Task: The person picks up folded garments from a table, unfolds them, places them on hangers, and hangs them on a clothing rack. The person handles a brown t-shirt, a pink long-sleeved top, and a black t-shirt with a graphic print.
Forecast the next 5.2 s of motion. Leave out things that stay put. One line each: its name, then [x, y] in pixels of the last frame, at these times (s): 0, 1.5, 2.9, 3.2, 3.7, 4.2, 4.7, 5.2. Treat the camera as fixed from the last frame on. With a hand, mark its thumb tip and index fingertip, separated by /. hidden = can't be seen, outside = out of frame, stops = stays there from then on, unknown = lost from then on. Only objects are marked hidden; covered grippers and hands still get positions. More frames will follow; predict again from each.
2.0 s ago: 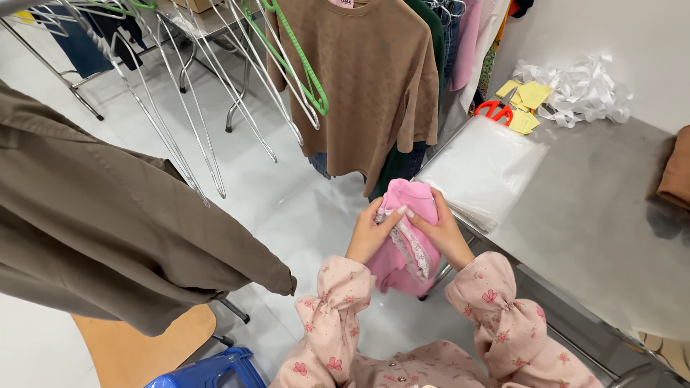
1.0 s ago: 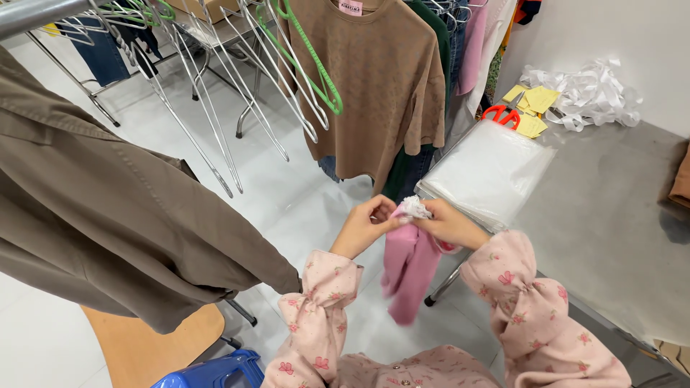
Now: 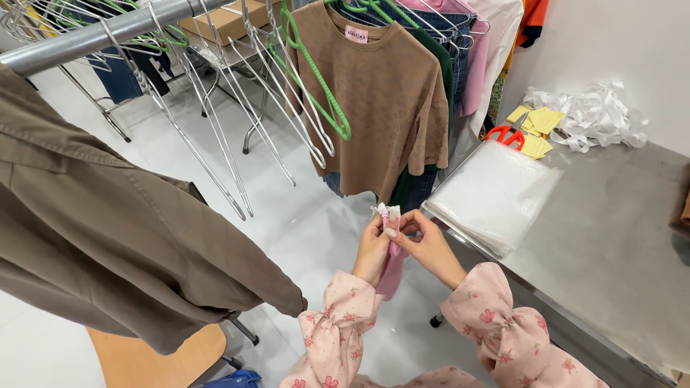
pink long-sleeved top with lace trim: [390, 253] [325, 229] [401, 270] [399, 284] [412, 284] [445, 290] [456, 308] [443, 290]
silver wire hanger: [296, 81] [296, 81] [473, 206] [482, 216] [503, 223] [505, 249] [481, 260] [488, 251]
left hand: [398, 213]/[404, 222] [305, 193]/[306, 193] [388, 217]/[387, 215] [419, 239]/[417, 239] [437, 243]/[431, 245] [460, 244]/[455, 249] [464, 237]/[464, 243] [360, 232]/[365, 238]
right hand: [385, 233]/[394, 229] [316, 137]/[313, 114] [483, 208]/[484, 223] [511, 214]/[493, 232] [527, 238]/[505, 257] [533, 247]/[511, 271] [504, 257]/[498, 286] [507, 244]/[532, 274]

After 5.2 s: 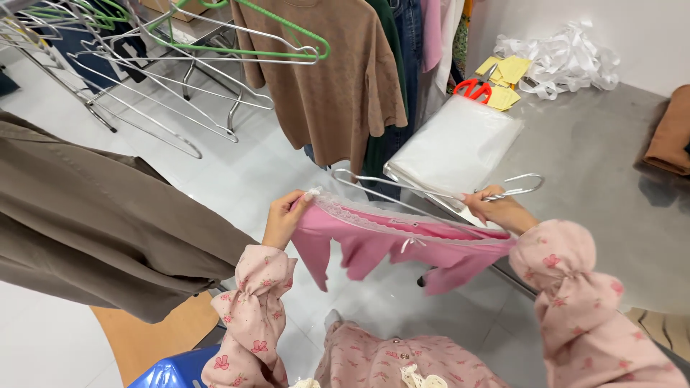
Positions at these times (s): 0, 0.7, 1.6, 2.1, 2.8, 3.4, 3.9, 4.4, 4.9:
pink long-sleeved top with lace trim: [394, 246] [392, 253] [401, 256] [399, 263] [397, 259] [402, 252] stops
silver wire hanger: [437, 205] [442, 214] [442, 217] [436, 222] [432, 221] [437, 215] [436, 208] [428, 216] [432, 206]
left hand: [310, 195]/[315, 202] [308, 192]/[312, 198] [317, 200]/[320, 203] [313, 204]/[317, 206] [310, 203]/[313, 206] [310, 200]/[312, 205] [304, 192]/[301, 210] [310, 190]/[308, 210] [300, 197]/[297, 216]
right hand: [457, 196]/[481, 224] [451, 199]/[478, 230] [462, 208]/[488, 238] [452, 209]/[478, 237] [447, 211]/[473, 238] [449, 199]/[479, 226] [451, 193]/[481, 220] [438, 200]/[470, 226] [448, 190]/[478, 214]

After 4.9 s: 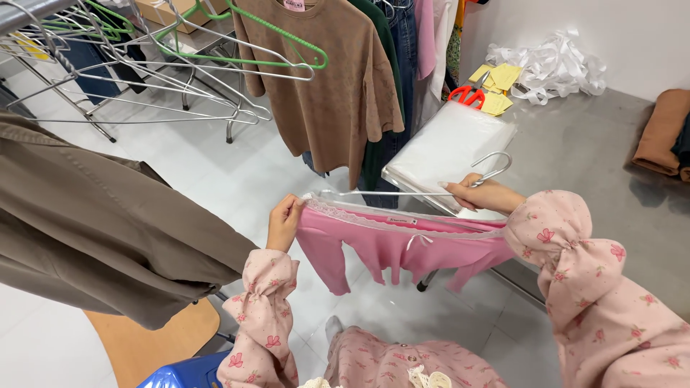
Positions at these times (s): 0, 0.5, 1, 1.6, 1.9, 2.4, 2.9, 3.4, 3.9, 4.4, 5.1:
pink long-sleeved top with lace trim: [399, 246] [397, 247] [399, 245] [398, 247] [394, 245] [405, 251] [398, 238] [388, 243] [386, 194] [372, 130] [297, 76]
silver wire hanger: [429, 203] [428, 203] [432, 203] [426, 205] [425, 205] [411, 203] [394, 193] [384, 184] [360, 122] [313, 41] outside
left hand: [301, 197]/[299, 215] [297, 196]/[297, 215] [300, 193]/[299, 212] [308, 194]/[304, 212] [302, 189]/[300, 211] [347, 194]/[343, 202] [336, 200]/[329, 204] [325, 183]/[321, 185] [341, 144]/[343, 136] [348, 62]/[340, 48] [319, 11]/outside
right hand: [444, 187]/[473, 210] [438, 187]/[469, 209] [441, 188]/[471, 211] [436, 187]/[465, 212] [433, 188]/[464, 212] [414, 191]/[426, 209] [473, 213]/[457, 198] [469, 204]/[470, 210] [427, 151]/[429, 159] [379, 75]/[381, 83] [338, 24]/[339, 26]

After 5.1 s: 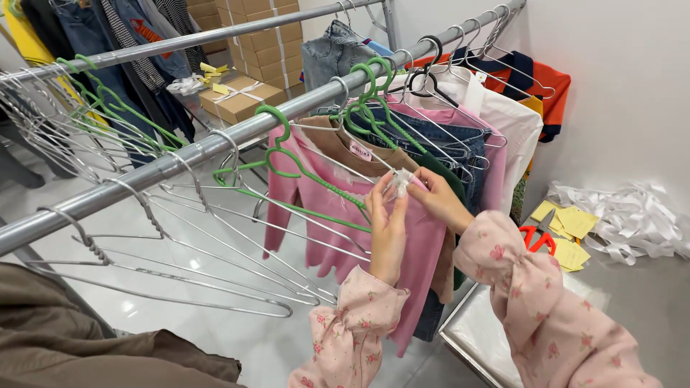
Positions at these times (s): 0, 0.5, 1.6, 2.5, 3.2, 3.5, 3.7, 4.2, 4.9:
left hand: [402, 196]/[390, 174] [418, 204]/[411, 186] [617, 279]/[622, 279] outside outside outside outside outside outside
right hand: [408, 184]/[409, 185] [418, 188]/[416, 186] outside outside outside outside outside outside outside

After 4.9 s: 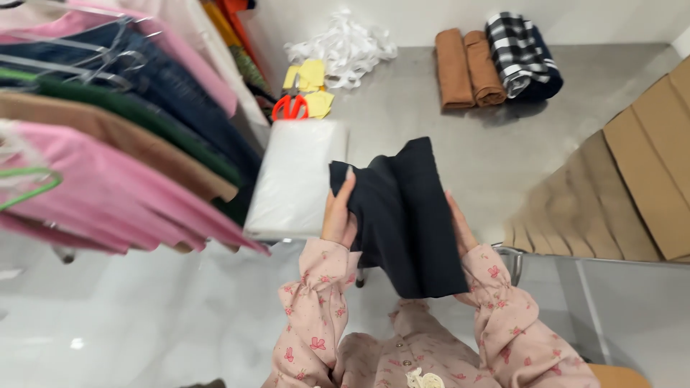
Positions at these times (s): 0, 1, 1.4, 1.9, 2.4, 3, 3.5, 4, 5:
black graphic t-shirt: [401, 221] [328, 301] [312, 316] [299, 326] [310, 311] [297, 319] [304, 297] [304, 304] [314, 283]
left hand: [352, 171]/[356, 167] [319, 280]/[313, 278] [314, 282]/[308, 282] [288, 300]/[299, 294] [297, 280]/[300, 272] [276, 270]/[287, 269] [254, 270]/[261, 260] [283, 260]/[289, 257] [218, 270]/[232, 253]
right hand: [431, 210]/[427, 203] [316, 254]/[307, 259] [295, 313]/[305, 286] [292, 286]/[302, 277] [284, 298]/[308, 267] [266, 316]/[280, 280] [313, 242]/[322, 264] [295, 271]/[301, 257] [359, 219]/[354, 222]

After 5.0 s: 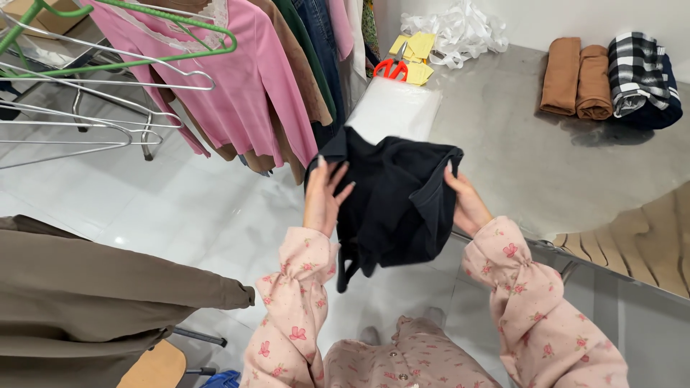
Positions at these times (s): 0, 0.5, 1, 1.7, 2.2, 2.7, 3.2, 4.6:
black graphic t-shirt: [390, 203] [400, 231] [367, 212] [378, 228] [353, 232] [308, 223] [223, 184] [298, 214]
silver wire hanger: [95, 59] [95, 59] [95, 59] [95, 59] [95, 59] [95, 59] [95, 59] [290, 82]
left hand: [322, 160]/[331, 155] [397, 201]/[382, 189] [372, 169]/[373, 167] [372, 196]/[372, 190] [277, 199]/[255, 202] [233, 180]/[229, 185] [163, 136]/[161, 136] [242, 148]/[241, 149]
right hand: [444, 165]/[436, 169] [406, 181]/[397, 179] [393, 183]/[411, 160] [366, 170]/[365, 191] [430, 152]/[429, 151] [343, 134]/[357, 150] [191, 84]/[177, 51] [352, 155]/[357, 158]

